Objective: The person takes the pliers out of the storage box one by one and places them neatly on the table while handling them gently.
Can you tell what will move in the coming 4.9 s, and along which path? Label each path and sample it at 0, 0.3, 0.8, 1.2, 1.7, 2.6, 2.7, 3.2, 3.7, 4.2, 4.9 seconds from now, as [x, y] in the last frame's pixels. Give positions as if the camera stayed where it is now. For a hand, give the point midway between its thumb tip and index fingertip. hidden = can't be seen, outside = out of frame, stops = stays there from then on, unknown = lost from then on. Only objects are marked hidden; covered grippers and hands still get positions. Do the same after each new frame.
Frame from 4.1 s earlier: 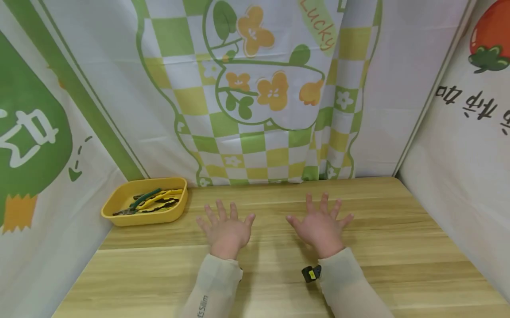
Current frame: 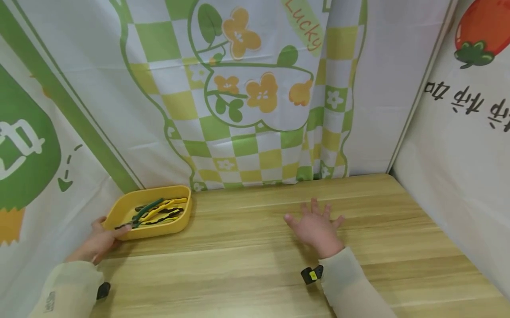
yellow plastic storage box: [148, 213] [153, 215] [161, 218] [164, 218] [170, 220] [195, 225] [199, 226] [216, 229] [234, 233] [245, 235] [261, 241]
green and yellow pliers: [143, 217] [147, 220] [154, 223] [156, 224] [163, 226] [187, 233] [190, 234] [206, 238] [223, 242] [234, 244] [248, 250]
yellow and black pliers: [156, 215] [160, 217] [165, 222] [168, 222] [175, 223] [198, 230] [201, 231] [216, 235] [233, 239] [245, 241] [258, 246]

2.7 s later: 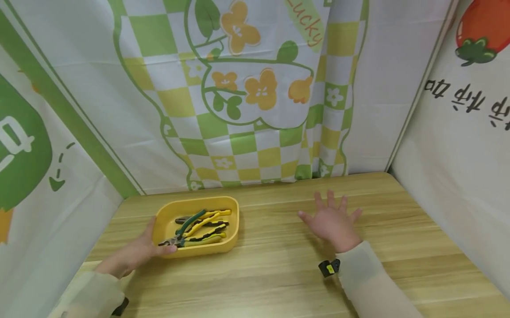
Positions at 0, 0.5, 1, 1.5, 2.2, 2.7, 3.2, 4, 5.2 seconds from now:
yellow plastic storage box: [197, 226] [213, 229] [232, 233] [244, 235] [260, 241] stops
green and yellow pliers: [187, 234] [203, 238] [221, 242] [232, 244] [247, 251] stops
yellow and black pliers: [198, 231] [214, 235] [231, 240] [243, 241] [257, 246] stops
left hand: [160, 229] [177, 231] [195, 235] [206, 237] [220, 243] stops
right hand: [299, 199] [302, 198] [303, 198] [304, 196] [305, 197] [308, 192] [287, 186] [250, 218] [244, 228]

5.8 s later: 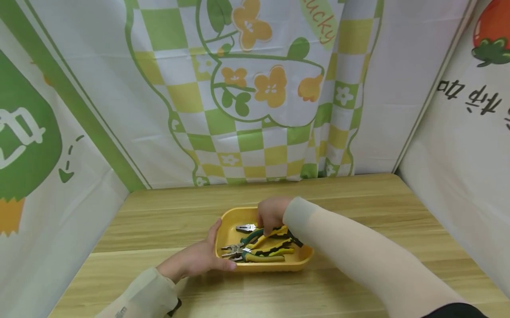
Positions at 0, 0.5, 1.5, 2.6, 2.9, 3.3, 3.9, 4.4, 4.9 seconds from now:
green and yellow pliers: [252, 247] [252, 248] [252, 244] [282, 188] [305, 183] [329, 189] [340, 220] [340, 221] [337, 218]
right hand: [255, 230] [258, 231] [263, 226] [293, 201] [313, 198] [337, 204] [351, 228] [345, 230] [320, 223]

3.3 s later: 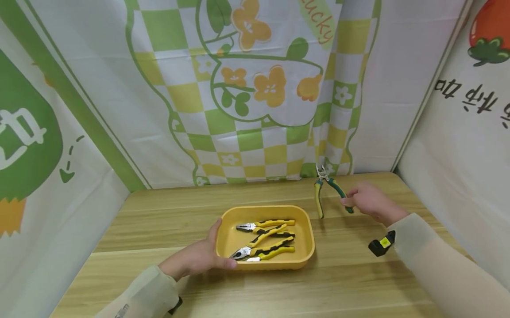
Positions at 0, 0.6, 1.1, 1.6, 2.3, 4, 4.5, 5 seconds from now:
green and yellow pliers: [328, 187] [340, 218] [340, 219] [336, 217] [344, 216] [417, 216] stops
right hand: [336, 203] [350, 226] [344, 228] [320, 221] [335, 226] [404, 218] [405, 218] [393, 208]

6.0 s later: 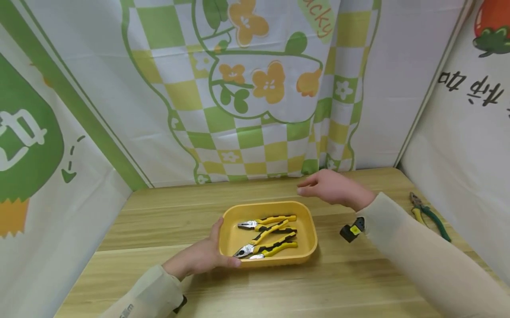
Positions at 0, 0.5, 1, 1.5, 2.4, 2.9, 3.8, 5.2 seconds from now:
yellow and black pliers: [263, 241] [263, 241] [263, 241] [263, 241] [263, 241] [263, 242] [263, 243] [264, 225]
right hand: [289, 189] [263, 202] [260, 208] [264, 215] [270, 223] [269, 228] [271, 223] [273, 215]

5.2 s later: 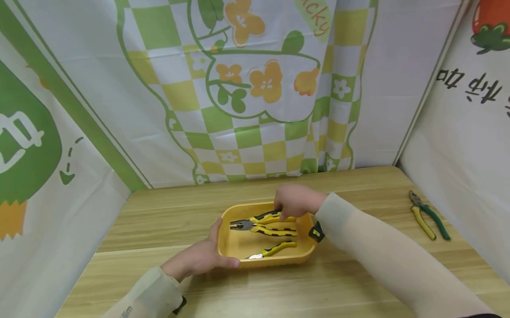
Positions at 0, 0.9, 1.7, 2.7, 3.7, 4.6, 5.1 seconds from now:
yellow and black pliers: [263, 224] [283, 187] [326, 195] [346, 220] [354, 220] hidden hidden
right hand: [272, 215] [288, 197] [329, 206] [349, 230] [343, 225] unknown

